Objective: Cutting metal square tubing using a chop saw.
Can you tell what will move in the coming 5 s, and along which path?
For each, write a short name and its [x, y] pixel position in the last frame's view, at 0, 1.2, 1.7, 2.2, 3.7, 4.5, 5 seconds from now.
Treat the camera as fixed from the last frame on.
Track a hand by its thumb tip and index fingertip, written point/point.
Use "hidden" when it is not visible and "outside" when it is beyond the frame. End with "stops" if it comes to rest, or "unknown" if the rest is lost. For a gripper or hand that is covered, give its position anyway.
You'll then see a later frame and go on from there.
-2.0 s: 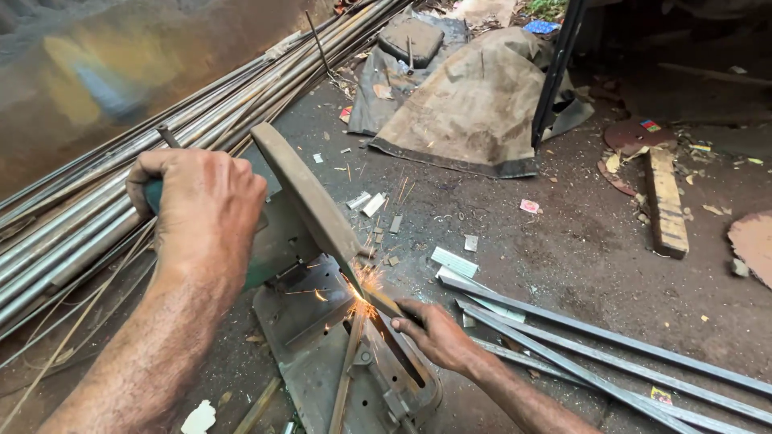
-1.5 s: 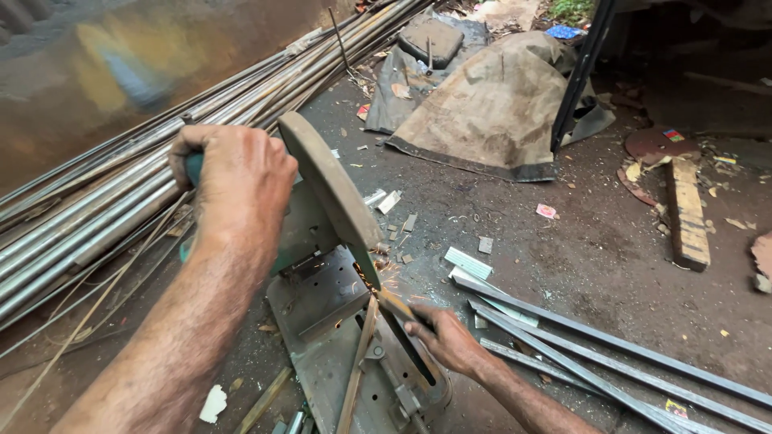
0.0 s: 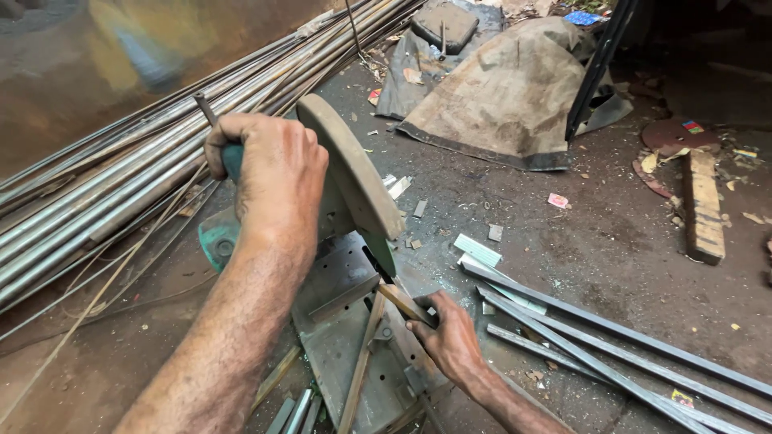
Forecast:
green and grey chop saw: [330, 199] [316, 196] [335, 192] [331, 192] [336, 185] [305, 195] [308, 198]
rusty square metal tube: [422, 317] [434, 295] [435, 299] [432, 299] [398, 328] [409, 313] [408, 319]
left hand: [266, 173]/[247, 169] [257, 174]/[239, 161] [262, 175]/[245, 166] [273, 168]/[252, 157] [247, 135]/[219, 105] [250, 155]/[233, 145] [238, 151]/[225, 136]
right hand: [408, 324]/[417, 304] [430, 301]/[434, 288] [427, 296]/[425, 295] [426, 295]/[419, 303] [406, 329]/[408, 327] [415, 312]/[422, 295] [413, 315]/[421, 300]

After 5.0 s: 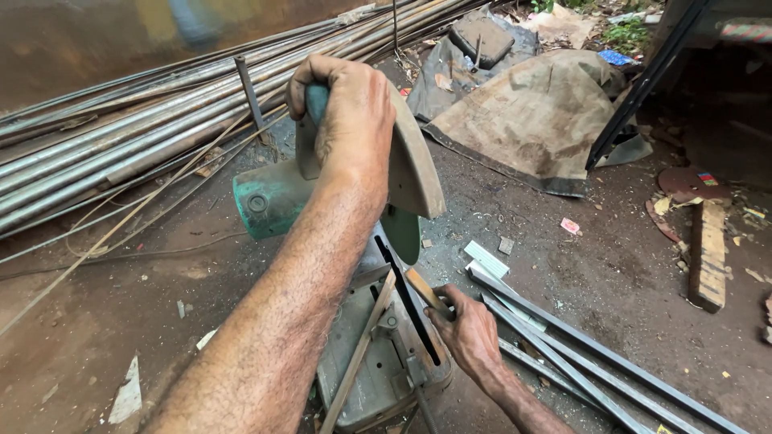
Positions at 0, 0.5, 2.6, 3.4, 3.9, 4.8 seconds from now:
green and grey chop saw: [356, 175] [353, 175] [355, 168] [378, 183] [366, 181] [370, 173]
rusty square metal tube: [440, 307] [441, 306] [626, 376] stops
brown-grey square metal tube: [358, 352] [358, 352] [384, 338] [386, 338] [379, 346] [371, 343]
left hand: [308, 113]/[301, 96] [295, 113]/[290, 95] [284, 323]/[273, 286] [296, 106]/[304, 109] [296, 109]/[308, 115] [312, 96]/[320, 90]
right hand: [429, 310]/[437, 298] [432, 308]/[439, 297] [372, 342]/[381, 344] [374, 343]/[382, 343] [367, 346]/[373, 347] [361, 340]/[366, 341]

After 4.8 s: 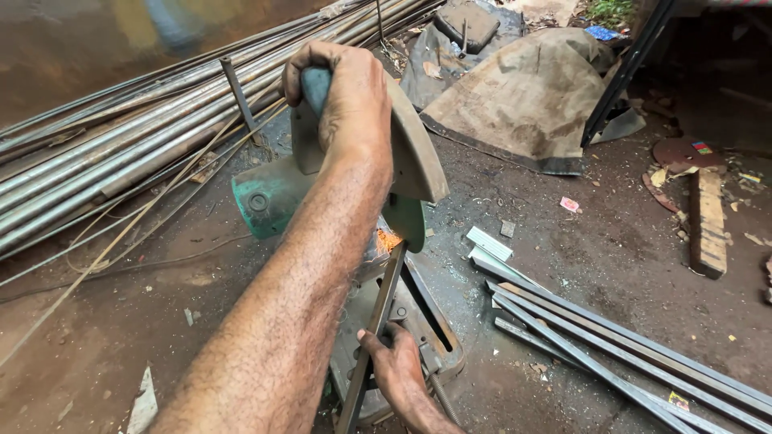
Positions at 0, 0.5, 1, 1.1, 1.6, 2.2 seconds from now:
brown-grey square metal tube: [373, 335] [374, 343] [387, 342] [386, 342] [386, 342] [374, 343]
left hand: [283, 85]/[292, 79] [270, 86]/[285, 91] [273, 99]/[286, 91] [271, 103]/[286, 96] [266, 107]/[285, 92] [269, 105]/[289, 99]
right hand: [362, 332]/[368, 333] [368, 340]/[373, 345] [379, 341]/[380, 344] [380, 340]/[380, 343] [379, 339]/[378, 341] [366, 342]/[373, 337]

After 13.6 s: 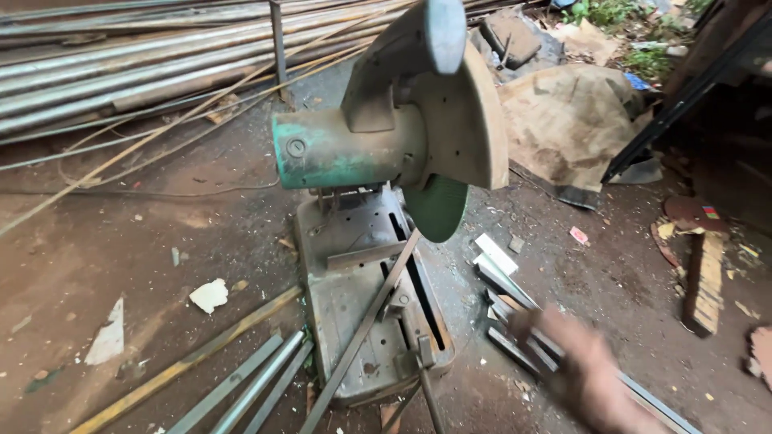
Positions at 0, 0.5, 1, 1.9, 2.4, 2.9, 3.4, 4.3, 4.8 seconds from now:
green and grey chop saw: [398, 135] [398, 135] [411, 178] [419, 199] [417, 199] [418, 202] [422, 205] [417, 202] [416, 201]
brown-grey square metal tube: [362, 333] [374, 318] [383, 308] [358, 300] [373, 291] [362, 297] [348, 300] [330, 299] [342, 299]

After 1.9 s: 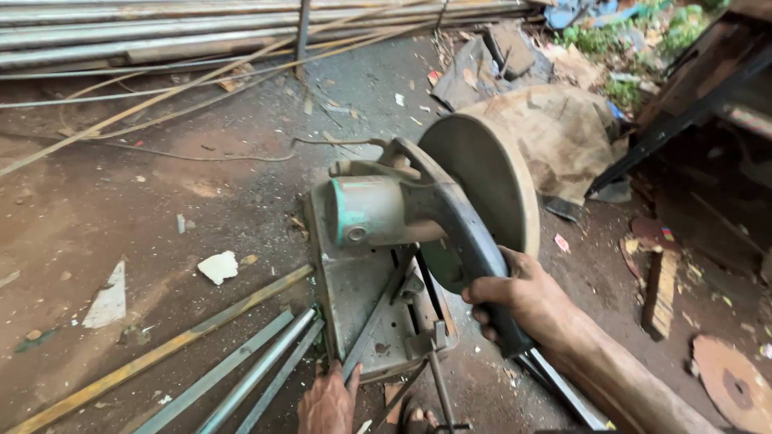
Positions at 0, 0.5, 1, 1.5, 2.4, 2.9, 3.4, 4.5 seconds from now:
brown-grey square metal tube: [374, 319] [394, 312] [382, 318] [368, 321] [346, 318] [361, 320] [367, 330] [389, 323]
right hand: [469, 288]/[462, 260] [462, 294]/[462, 269] [460, 301]/[459, 276] [460, 301]/[464, 275] [448, 292]/[455, 280] [457, 298]/[460, 287] [458, 303]/[461, 284] [469, 318]/[467, 293]

